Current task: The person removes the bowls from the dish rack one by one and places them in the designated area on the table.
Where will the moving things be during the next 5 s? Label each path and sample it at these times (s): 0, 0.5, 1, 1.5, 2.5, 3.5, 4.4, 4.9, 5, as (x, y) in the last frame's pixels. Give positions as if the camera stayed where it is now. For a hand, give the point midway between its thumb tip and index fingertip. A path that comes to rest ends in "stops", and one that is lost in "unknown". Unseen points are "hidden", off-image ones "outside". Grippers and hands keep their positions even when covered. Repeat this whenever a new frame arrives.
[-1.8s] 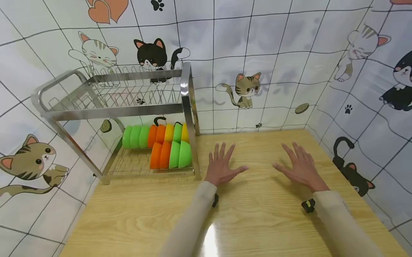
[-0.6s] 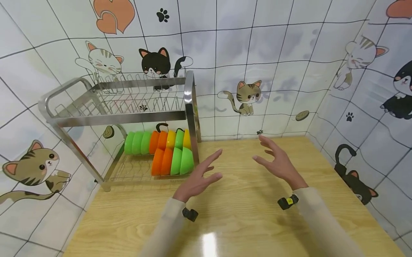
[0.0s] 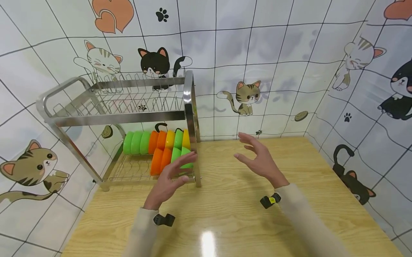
orange plastic bowl: (156, 162) (156, 162) (156, 162) (156, 162) (157, 160) (157, 157) (151, 155) (148, 150) (148, 149)
left hand: (195, 164) (175, 162) (161, 156) (153, 154) (159, 161) (157, 157) (150, 154) (147, 152) (147, 152)
right hand: (240, 144) (221, 146) (206, 144) (197, 141) stops

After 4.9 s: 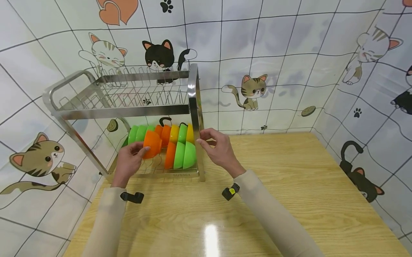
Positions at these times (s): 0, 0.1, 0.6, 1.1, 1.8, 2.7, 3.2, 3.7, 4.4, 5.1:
orange plastic bowl: (153, 144) (153, 144) (157, 144) (166, 149) (184, 163) (216, 165) (224, 169) (226, 173) (229, 164) (244, 146)
left hand: (151, 146) (151, 146) (155, 152) (163, 160) (181, 178) (210, 178) (217, 181) (220, 184) (220, 177) (198, 149)
right hand: (200, 139) (200, 138) (201, 139) (213, 140) (235, 146) (238, 165) (241, 180) (243, 185) (245, 179) (256, 159)

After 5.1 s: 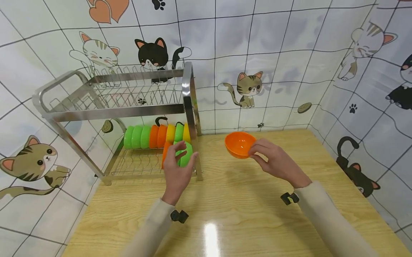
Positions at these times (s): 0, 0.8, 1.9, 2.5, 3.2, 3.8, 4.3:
orange plastic bowl: (240, 145) (242, 136) (239, 142) stops
left hand: (194, 148) (196, 144) (196, 145) (196, 145) (196, 146) (195, 146) (184, 143)
right hand: (253, 158) (252, 146) (246, 151) (247, 152) (247, 148) (243, 141) (226, 141)

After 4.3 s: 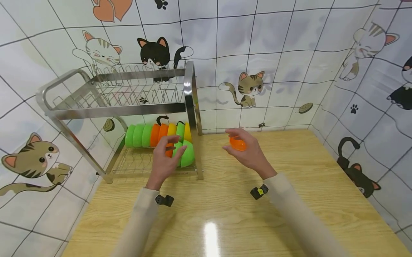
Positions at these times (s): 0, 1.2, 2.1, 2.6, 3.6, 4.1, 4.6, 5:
orange plastic bowl: (169, 152) (169, 152) (168, 154) (167, 154) (168, 152) (166, 151) (164, 149) (162, 145)
left hand: (185, 142) (169, 148) (169, 151) (169, 152) (168, 150) (165, 148) (161, 146) (160, 144)
right hand: (227, 140) (198, 133) stops

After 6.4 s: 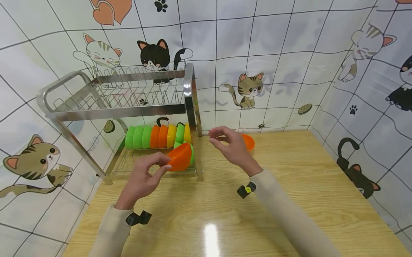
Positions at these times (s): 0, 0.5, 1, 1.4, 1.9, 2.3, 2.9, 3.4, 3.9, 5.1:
orange plastic bowl: (180, 158) (194, 166) (211, 166) (216, 165) (220, 167) (223, 166) (234, 142) (237, 131) (238, 131) (239, 140)
left hand: (175, 167) (188, 177) (204, 178) (208, 178) (211, 179) (215, 179) (194, 149) (196, 142) (197, 143) (196, 145)
right hand: (211, 138) (221, 147) (232, 168) (237, 177) (236, 182) (238, 181) (246, 156) (246, 142) (245, 141) (247, 151)

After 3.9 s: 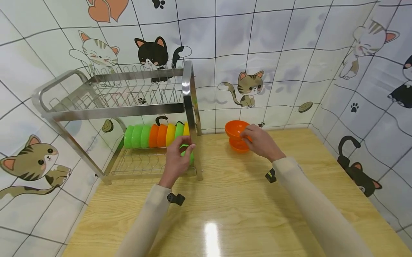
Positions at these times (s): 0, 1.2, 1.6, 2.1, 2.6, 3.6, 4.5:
orange plastic bowl: (238, 131) (239, 139) stops
left hand: (197, 143) (196, 144) (196, 144) (196, 145) (197, 144) (174, 146) (178, 153)
right hand: (245, 139) (246, 150) (246, 149) (239, 141) (219, 138) (194, 127) (194, 128)

